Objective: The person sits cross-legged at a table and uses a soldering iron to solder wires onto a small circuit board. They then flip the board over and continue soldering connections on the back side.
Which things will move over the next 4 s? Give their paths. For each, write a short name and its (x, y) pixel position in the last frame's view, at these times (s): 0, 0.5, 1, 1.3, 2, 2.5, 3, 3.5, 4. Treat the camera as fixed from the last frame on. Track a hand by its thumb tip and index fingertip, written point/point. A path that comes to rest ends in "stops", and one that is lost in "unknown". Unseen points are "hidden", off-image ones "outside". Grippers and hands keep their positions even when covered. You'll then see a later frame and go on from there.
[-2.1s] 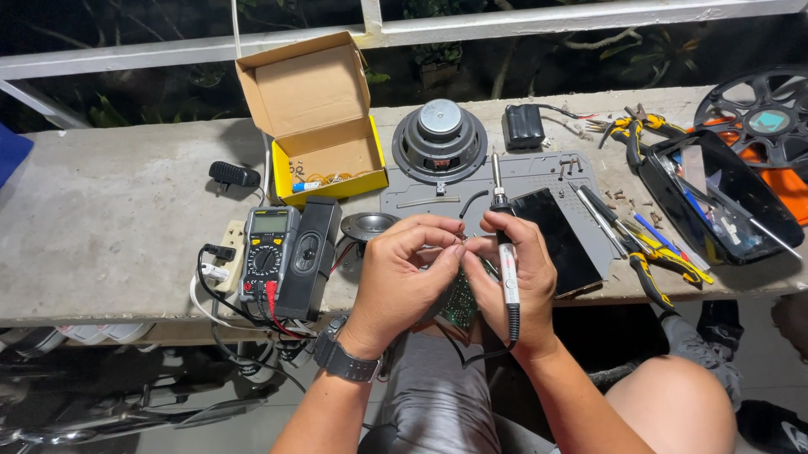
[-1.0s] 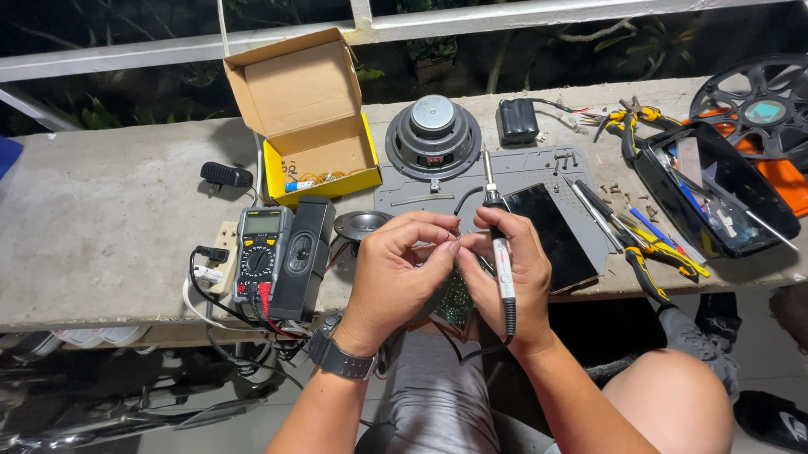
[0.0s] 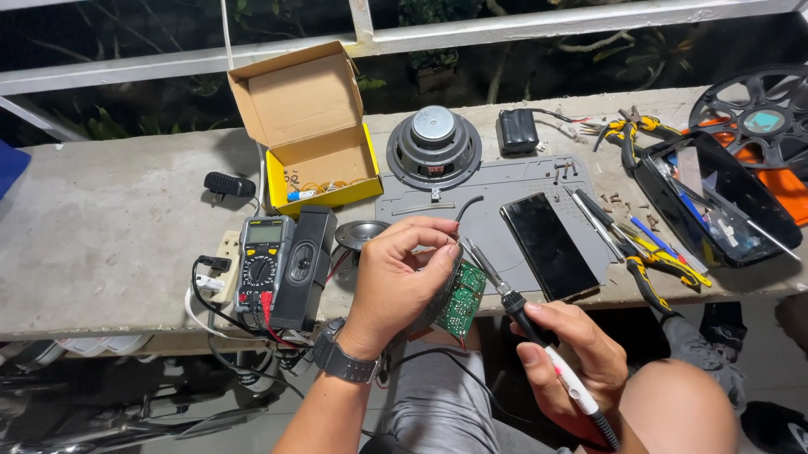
white and black soldering iron: (538, 334) (534, 332) (536, 333) (538, 333) (542, 331) (541, 331) (551, 332) (560, 330) (562, 332)
right hand: (527, 347)/(530, 310) (523, 343)/(527, 308) (527, 344)/(530, 306) (529, 344)/(530, 304) (532, 342)/(534, 303) (533, 339)/(535, 302) (541, 342)/(545, 303) (549, 341)/(559, 300) (550, 343)/(559, 301)

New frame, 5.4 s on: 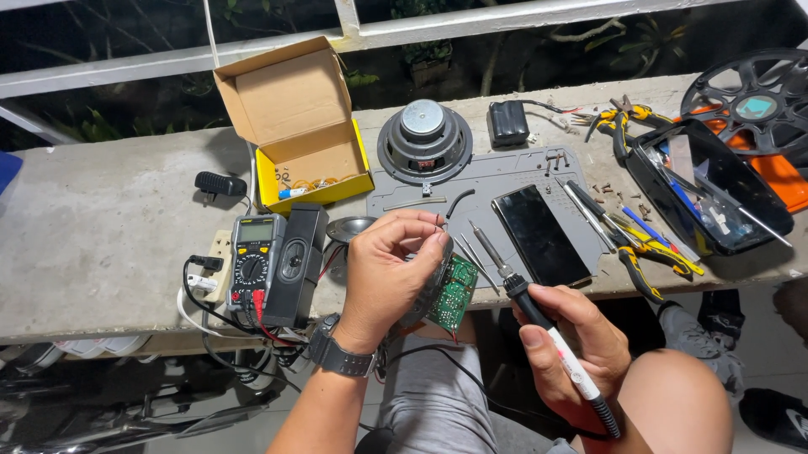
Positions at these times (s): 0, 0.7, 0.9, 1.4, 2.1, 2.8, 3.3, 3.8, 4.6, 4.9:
white and black soldering iron: (540, 322) (529, 319) (527, 319) (525, 316) (526, 316) (549, 311) (487, 251) (470, 240) (465, 236) (464, 234)
bunch of thin red, black and white wires: (441, 226) (441, 226) (441, 226) (441, 226) (441, 226) (441, 226) (432, 226) (416, 236) (411, 241) (409, 233)
left hand: (442, 237)/(443, 238) (445, 239)/(445, 239) (445, 238)/(445, 239) (445, 239)/(445, 239) (446, 238)/(446, 239) (444, 239)/(446, 239) (433, 240)/(433, 230) (407, 240)/(409, 230) (399, 245)/(405, 250) (399, 244)/(400, 241)
right hand: (528, 331)/(535, 291) (520, 328)/(522, 290) (520, 329)/(520, 291) (518, 325)/(517, 289) (518, 325)/(518, 288) (539, 326)/(548, 278) (442, 256)/(464, 233) (424, 253)/(450, 221) (421, 247)/(448, 216) (420, 247)/(447, 215)

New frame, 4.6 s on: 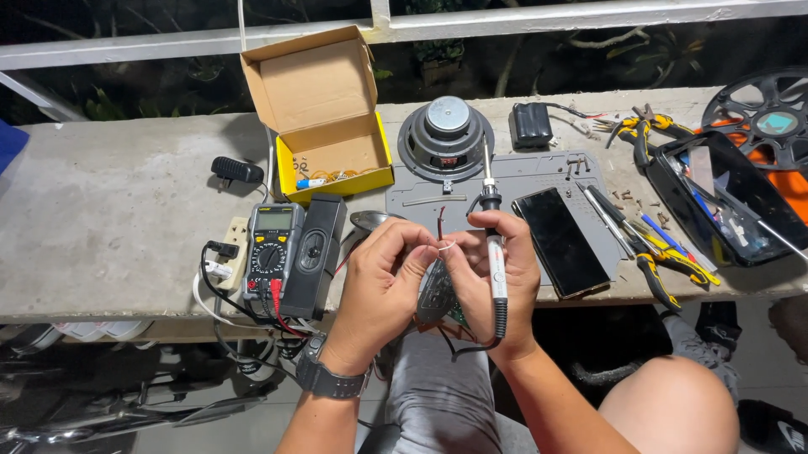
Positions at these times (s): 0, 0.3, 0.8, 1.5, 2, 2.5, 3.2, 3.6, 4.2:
white and black soldering iron: (494, 235) (492, 233) (488, 234) (488, 233) (493, 231) (493, 232) (493, 235) (557, 297) (528, 321)
right hand: (448, 243)/(478, 213) (446, 243)/(476, 213) (442, 241)/(470, 212) (446, 239)/(470, 209) (449, 241)/(475, 208) (450, 241)/(476, 209) (453, 242)/(474, 216) (550, 307)/(559, 264) (517, 334)/(526, 295)

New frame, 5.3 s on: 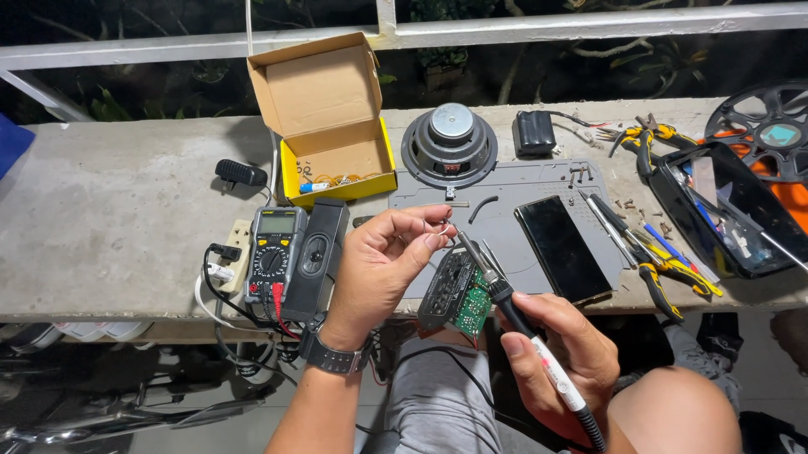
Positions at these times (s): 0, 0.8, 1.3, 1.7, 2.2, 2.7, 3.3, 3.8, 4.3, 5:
white and black soldering iron: (524, 328) (522, 326) (522, 325) (523, 325) (530, 325) (576, 307) (499, 234) stops
left hand: (439, 239)/(433, 240) (441, 239)/(433, 238) (442, 239)/(434, 238) (441, 238)/(433, 238) (440, 237)/(434, 237) (439, 237)/(433, 240) (438, 242)/(437, 239) (442, 245)/(440, 243) (440, 250)/(438, 248) (432, 258)/(433, 257)
right hand: (511, 336)/(520, 299) (511, 335)/(520, 298) (511, 335)/(520, 297) (511, 335)/(520, 297) (517, 335)/(528, 297) (584, 336)/(564, 280) (456, 249)/(477, 205) (456, 245)/(472, 201) (459, 246)/(473, 203) (462, 247)/(478, 203)

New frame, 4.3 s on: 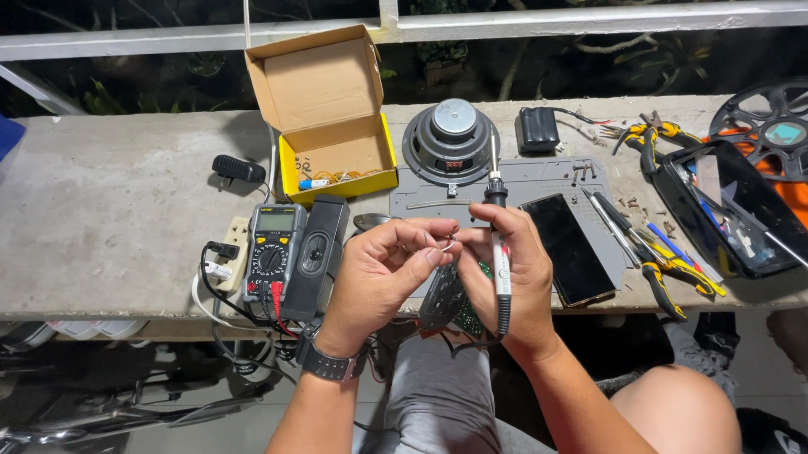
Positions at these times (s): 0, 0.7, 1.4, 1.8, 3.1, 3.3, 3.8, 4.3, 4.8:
white and black soldering iron: (499, 233) (504, 236) (526, 273) (561, 291) (500, 325) (482, 313) (520, 271) (556, 255) (506, 327)
green circuit board with black control panel: (451, 299) (451, 299) (451, 299) (451, 299) (476, 295) (467, 290) (466, 266) (471, 257) (473, 255)
bunch of thin red, black and white wires: (448, 243) (450, 244) (467, 274) (491, 308) (425, 274) (414, 276) (400, 290) (426, 300) (423, 311)
left hand: (442, 253)/(441, 250) (435, 261)/(435, 259) (451, 285)/(456, 283) (484, 324)/(483, 322) (425, 281)/(427, 286) (412, 282)/(412, 289) (403, 296)/(403, 302) (419, 306)/(420, 310) (419, 324)/(424, 325)
right hand: (462, 247)/(476, 204) (464, 248)/(481, 205) (477, 285)/(507, 252) (504, 299)/(543, 271) (439, 339)/(482, 310) (436, 325)/(461, 302) (484, 288)/(499, 251) (522, 270)/(541, 240) (471, 328)/(486, 321)

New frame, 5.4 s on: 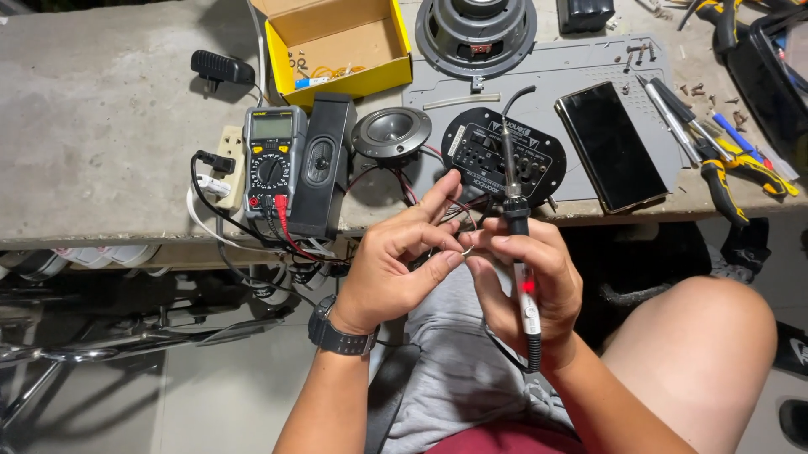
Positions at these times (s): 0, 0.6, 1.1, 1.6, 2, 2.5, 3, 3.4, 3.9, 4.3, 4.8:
white and black soldering iron: (521, 247) (566, 232) (578, 226) (579, 222) (575, 229) (575, 227) (578, 219) (574, 223) (579, 213) (581, 208) (593, 224)
bunch of thin red, black and white wires: (462, 232) (470, 222) (503, 218) (511, 222) (510, 229) (511, 228) (505, 225) (502, 222) (506, 220) (511, 211) (500, 201)
left hand: (463, 256)/(464, 250) (468, 240)/(466, 239) (485, 229)/(486, 231) (506, 225)/(505, 224) (501, 231)/(504, 235) (503, 232)/(507, 235) (503, 233)/(509, 211) (499, 229)/(506, 215) (506, 226)/(510, 214) (504, 212)/(513, 210) (495, 202)/(502, 198)
right hand: (472, 259)/(494, 241) (520, 233)/(545, 221) (521, 224)/(554, 213) (520, 219)/(553, 210) (522, 227)/(548, 217) (521, 228)/(548, 216) (524, 224)/(556, 199) (525, 227)/(551, 204) (526, 218)/(558, 192) (525, 206)/(560, 189) (556, 218)/(566, 208)

